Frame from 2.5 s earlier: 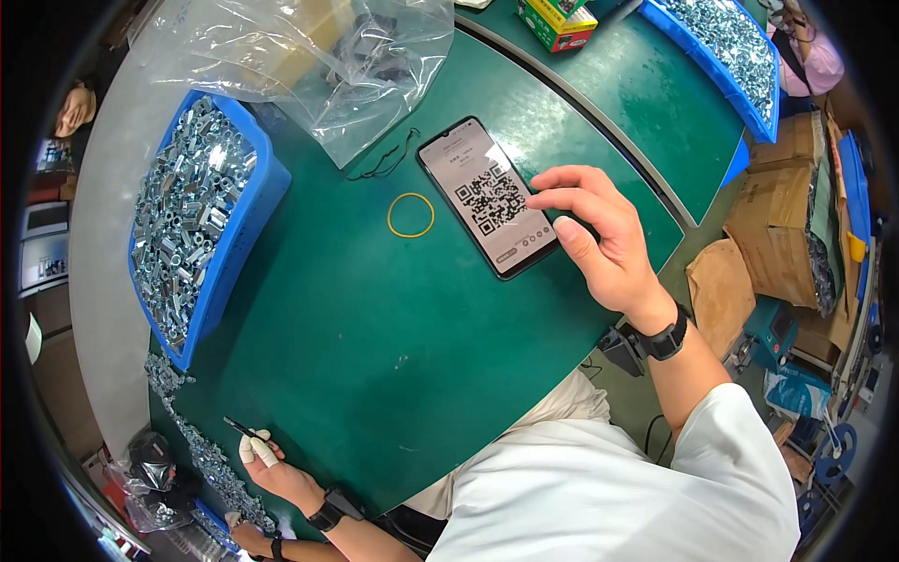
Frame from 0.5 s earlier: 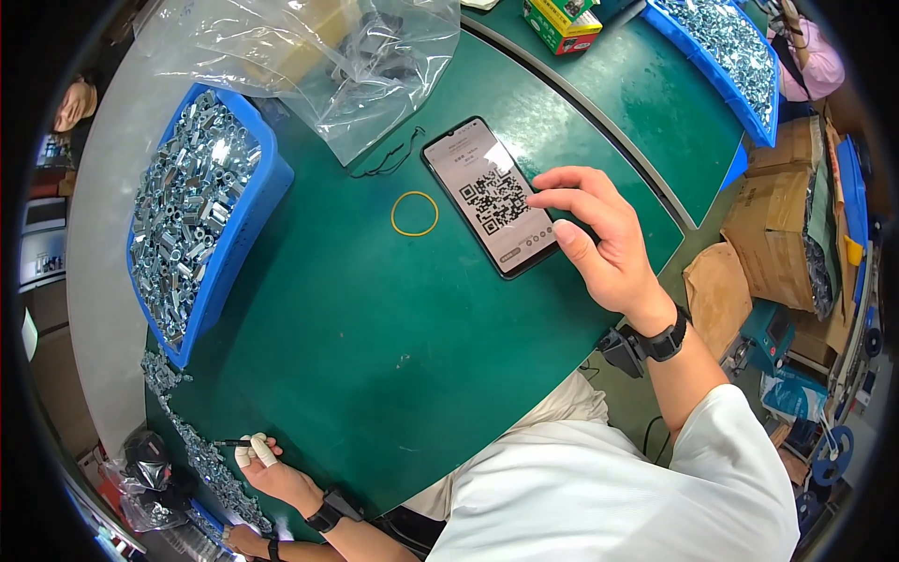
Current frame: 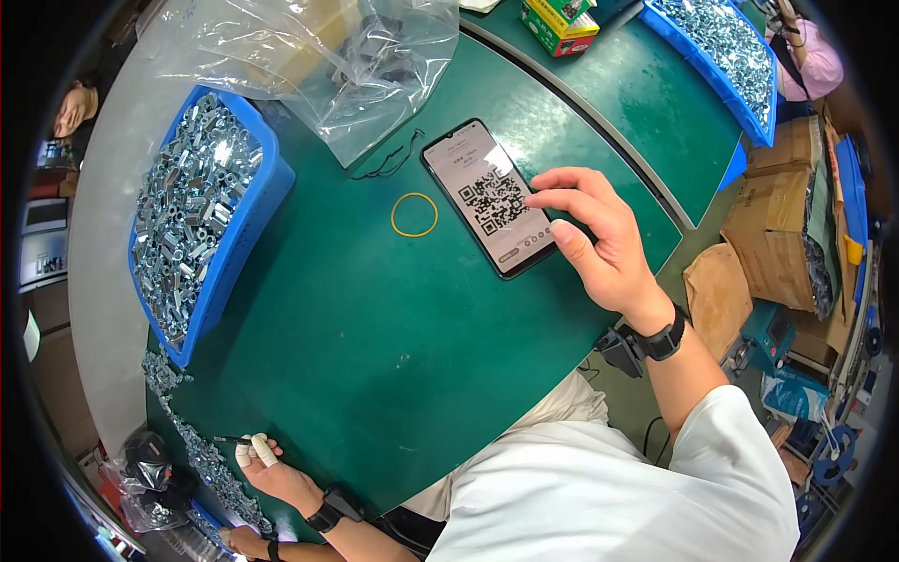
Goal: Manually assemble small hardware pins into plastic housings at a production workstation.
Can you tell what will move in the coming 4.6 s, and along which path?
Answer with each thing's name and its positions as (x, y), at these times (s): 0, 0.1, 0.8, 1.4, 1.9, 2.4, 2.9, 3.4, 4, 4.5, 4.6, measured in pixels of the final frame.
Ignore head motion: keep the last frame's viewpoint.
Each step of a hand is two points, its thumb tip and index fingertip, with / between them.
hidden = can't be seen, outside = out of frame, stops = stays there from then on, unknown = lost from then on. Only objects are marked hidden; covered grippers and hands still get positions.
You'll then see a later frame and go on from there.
thin black rod tool with metal tip: (233, 441) (233, 441) (237, 432) (236, 433) (234, 441) (233, 438) (267, 426) (299, 477) (299, 385) stops
bunch of small silver metal sleeves: (211, 466) (211, 466) (211, 466) (211, 466) (211, 466) (211, 466) (211, 466) (211, 466) (208, 455) (207, 444) (214, 439)

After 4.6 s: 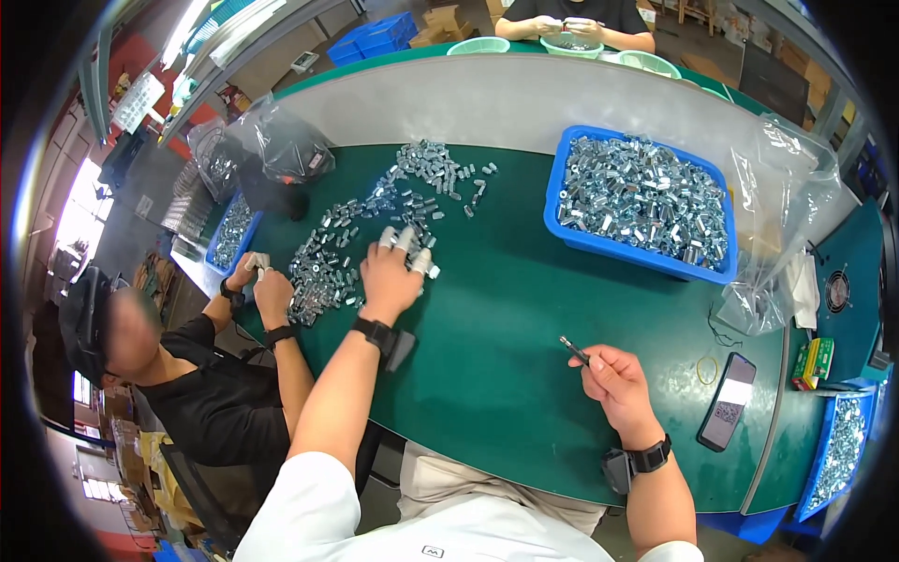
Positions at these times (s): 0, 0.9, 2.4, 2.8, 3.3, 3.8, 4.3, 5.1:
thin black rod tool with metal tip: (576, 351) (580, 355) (570, 339) (570, 337) (565, 339) (571, 341) (581, 334) (609, 330)
bunch of small silver metal sleeves: (405, 249) (468, 306) (483, 292) (495, 279) stops
left hand: (423, 258)/(409, 232) (421, 156)/(407, 150) (465, 360)/(448, 305) (503, 328)/(491, 281) (491, 357)/(500, 341) (496, 353)/(504, 344) (508, 344)/(512, 336) (558, 305)/(571, 304)
right hand: (595, 358)/(574, 366) (598, 356)/(574, 362) (590, 348)/(567, 354) (586, 343)/(562, 349) (580, 342)/(558, 348) (583, 346)/(561, 350) (591, 340)/(571, 340) (612, 339)/(601, 339)

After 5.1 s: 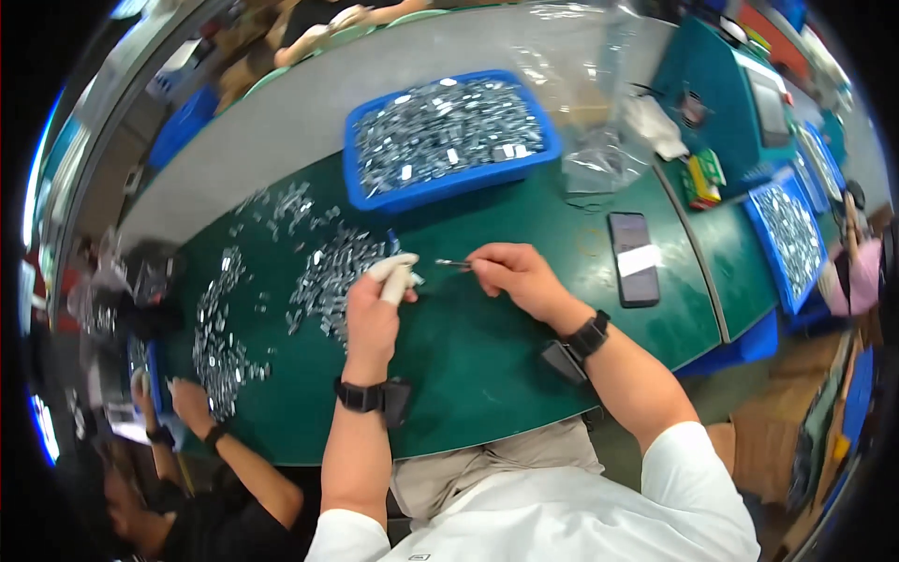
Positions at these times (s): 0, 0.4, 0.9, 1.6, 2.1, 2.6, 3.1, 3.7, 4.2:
thin black rod tool with metal tip: (462, 264) (455, 284) (478, 264) (480, 271) (458, 285) (441, 291) (443, 285) (436, 282) (453, 263)
left hand: (402, 271)/(415, 263) (426, 289)/(438, 277) (449, 280)/(451, 274) (443, 288)/(446, 279) (439, 295)/(436, 282) (423, 299)/(425, 293) (412, 290)/(412, 282) (414, 287)/(414, 280) (396, 244)/(397, 251)
right hand: (469, 270)/(461, 275) (471, 285)/(462, 280) (488, 266)/(482, 261) (491, 263)/(492, 283) (475, 278)/(477, 288) (451, 283)/(459, 297) (452, 280)/(457, 295) (453, 281)/(455, 286) (464, 264)/(462, 275)

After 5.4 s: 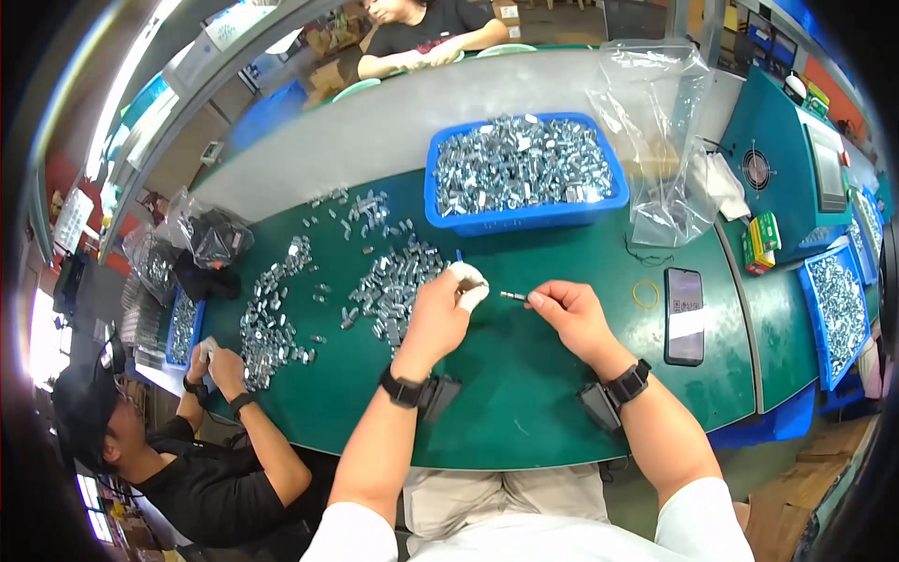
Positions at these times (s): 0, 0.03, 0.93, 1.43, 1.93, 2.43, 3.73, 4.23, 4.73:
left hand: (480, 290)/(483, 278) (485, 289)/(487, 278) (493, 307)/(497, 297) (489, 310)/(495, 298) (484, 306)/(484, 311) (493, 303)/(486, 301) (465, 300)/(467, 282) (454, 309)/(458, 294) (487, 286)/(488, 277)

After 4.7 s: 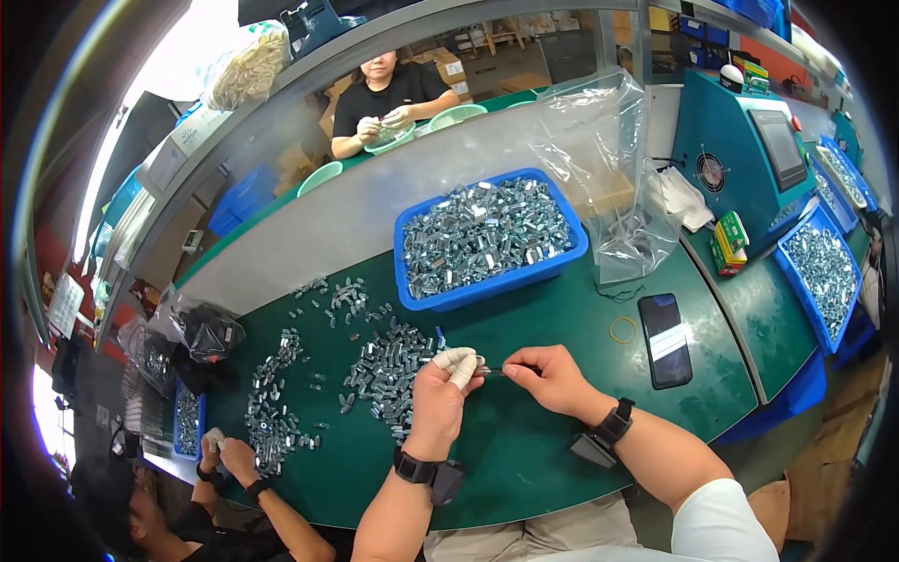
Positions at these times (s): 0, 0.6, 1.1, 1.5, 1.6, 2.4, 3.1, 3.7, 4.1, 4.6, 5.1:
left hand: (472, 361)/(471, 353) (476, 374)/(477, 367) (480, 381)/(477, 372) (483, 382)/(480, 373) (480, 378)/(479, 372) (481, 379)/(485, 381) (468, 376)/(470, 371) stops
right hand: (508, 368)/(504, 370) (508, 372)/(505, 372) (508, 376)/(509, 379) (507, 377)/(508, 378) (508, 377)/(508, 377) (509, 377)/(506, 378) (496, 379)/(492, 371) (486, 379)/(488, 375) stops

